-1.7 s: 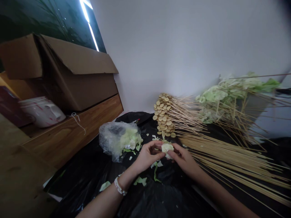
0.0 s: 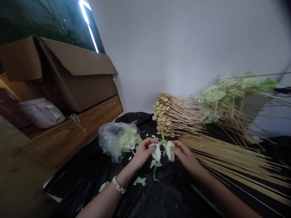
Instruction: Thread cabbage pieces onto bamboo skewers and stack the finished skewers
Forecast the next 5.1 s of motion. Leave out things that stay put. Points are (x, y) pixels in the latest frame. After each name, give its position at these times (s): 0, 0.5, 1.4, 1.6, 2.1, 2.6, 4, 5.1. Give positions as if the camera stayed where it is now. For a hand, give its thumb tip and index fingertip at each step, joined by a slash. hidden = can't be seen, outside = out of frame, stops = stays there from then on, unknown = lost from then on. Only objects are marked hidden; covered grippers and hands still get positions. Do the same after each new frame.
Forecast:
pale cabbage chunk: (170, 151) (167, 153) (175, 154) (176, 149) (165, 150) (165, 151) (164, 153) (165, 154)
broad pale cabbage leaf: (156, 152) (154, 158) (162, 155) (158, 156) (159, 164) stops
left hand: (157, 147)/(157, 143) (161, 150)/(160, 144) (156, 157)/(164, 152) (154, 156)/(164, 151) (166, 157)/(163, 148) (167, 157)/(166, 148) (166, 157)/(164, 153) (168, 161)/(164, 151)
right hand: (170, 147)/(168, 146) (166, 152)/(164, 147) (173, 147)/(170, 149) (174, 145)/(170, 144) (165, 158)/(166, 148) (165, 157)/(166, 150) (165, 157)/(164, 155) (165, 154)/(169, 155)

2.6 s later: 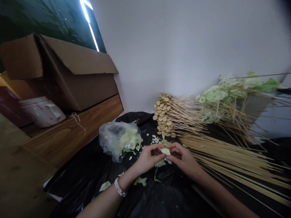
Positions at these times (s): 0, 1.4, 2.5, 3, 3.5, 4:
right hand: (166, 157)/(167, 150) (166, 157)/(165, 155) (166, 154)/(170, 155) (165, 157)/(169, 156) (167, 156)/(170, 155) (167, 153)/(170, 153)

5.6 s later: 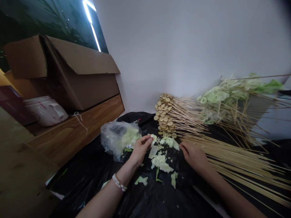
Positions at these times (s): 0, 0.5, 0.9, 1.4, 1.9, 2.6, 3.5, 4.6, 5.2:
bamboo skewer with green cabbage: (176, 145) (171, 146) (171, 145) (171, 145) (171, 146) (169, 148) (181, 150) hidden (259, 72)
left hand: (154, 139)/(153, 137) (151, 137)/(151, 134) (151, 137)/(151, 134) (152, 137)/(152, 134) (152, 139)/(150, 137) (155, 141)/(152, 139) (148, 135)/(146, 133) (152, 138)/(153, 136) (154, 139)/(155, 137)
right hand: (181, 147)/(180, 150) (176, 149)/(172, 149) (176, 149)/(172, 149) (176, 148)/(172, 148) (176, 150)/(171, 151) (176, 152)/(169, 153) (203, 164)/(197, 162) unknown

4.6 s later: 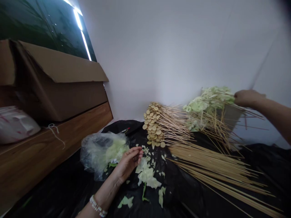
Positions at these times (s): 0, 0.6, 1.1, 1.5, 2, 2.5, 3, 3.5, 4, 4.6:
bamboo skewer with green cabbage: hidden (226, 91) (216, 100) stops
bamboo skewer: hidden hidden hidden hidden (183, 155) (155, 157) (156, 160) (158, 155) (157, 158) (157, 159)
broad pale cabbage leaf: (148, 177) (148, 177) (148, 177) (148, 177) (148, 175) (148, 163) (151, 169) (146, 156) (138, 147) (140, 148)
left hand: (140, 150)/(141, 148) (141, 152)/(142, 149) (143, 152)/(144, 153) (150, 169)/(148, 170) (149, 173)/(149, 169) (150, 162)/(145, 159) (152, 170)/(152, 165) (146, 158)/(144, 154) (137, 149)/(135, 147) (138, 151)/(136, 148)

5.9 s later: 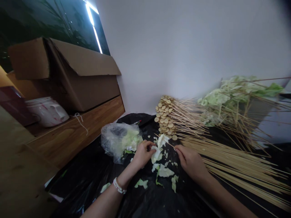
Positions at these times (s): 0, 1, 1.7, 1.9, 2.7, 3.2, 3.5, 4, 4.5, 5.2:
bamboo skewer: (172, 145) (170, 151) (172, 146) (174, 145) (173, 146) (169, 151) (169, 151) (170, 150) (177, 142) (177, 143)
broad pale cabbage leaf: (163, 140) (160, 146) (163, 139) (165, 137) (164, 138) (160, 145) (159, 145) (161, 146) (169, 134) (168, 135)
torn pale cabbage piece: (165, 172) (165, 172) (165, 172) (165, 172) (156, 140) (151, 138) (153, 140) (156, 141) hidden hidden
left hand: (154, 150)/(156, 147) (152, 141)/(149, 139) (157, 144)/(155, 141) (167, 162)/(163, 159) (152, 142)/(150, 143) (151, 140)/(150, 138) (152, 142)/(152, 141) (155, 145)/(154, 143) (161, 158)/(162, 154) (164, 169)/(165, 165)
right hand: (177, 150)/(174, 152) (174, 154)/(171, 157) (177, 151)/(174, 153) (178, 149)/(175, 150) (178, 150)/(173, 151) (174, 154)/(170, 156) (173, 155)/(170, 158) (174, 154)/(172, 158) (182, 146)/(179, 148) (181, 147)/(177, 149)

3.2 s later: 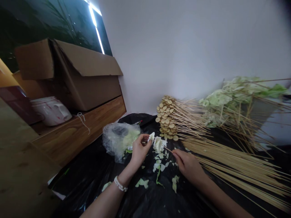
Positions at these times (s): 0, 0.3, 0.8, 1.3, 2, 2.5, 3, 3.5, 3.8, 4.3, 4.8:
bamboo skewer: (170, 151) (170, 151) (171, 151) (178, 142) stops
broad pale cabbage leaf: (161, 145) (160, 145) (162, 146) (170, 135) stops
green cabbage strip: (158, 177) (158, 177) (158, 177) (158, 177) (159, 176) (163, 175) (163, 177) (164, 179) (164, 180) (163, 180) (161, 153)
small light green cabbage scrap: (175, 183) (175, 183) (175, 183) (175, 183) (175, 183) (175, 183) (174, 180) (160, 169) hidden hidden hidden
left hand: (152, 140)/(150, 138) (153, 142)/(152, 141) (156, 145)/(155, 143) (162, 158)/(162, 154) (164, 169)/(166, 165) (167, 162)/(166, 161) (175, 183)/(180, 177) (164, 165)/(166, 159) (164, 176)/(165, 173) (163, 176)/(164, 173) (161, 155)/(159, 151)
right hand: (174, 154)/(171, 156) (174, 155)/(171, 158) (175, 154)/(172, 158) (182, 146)/(179, 148) stops

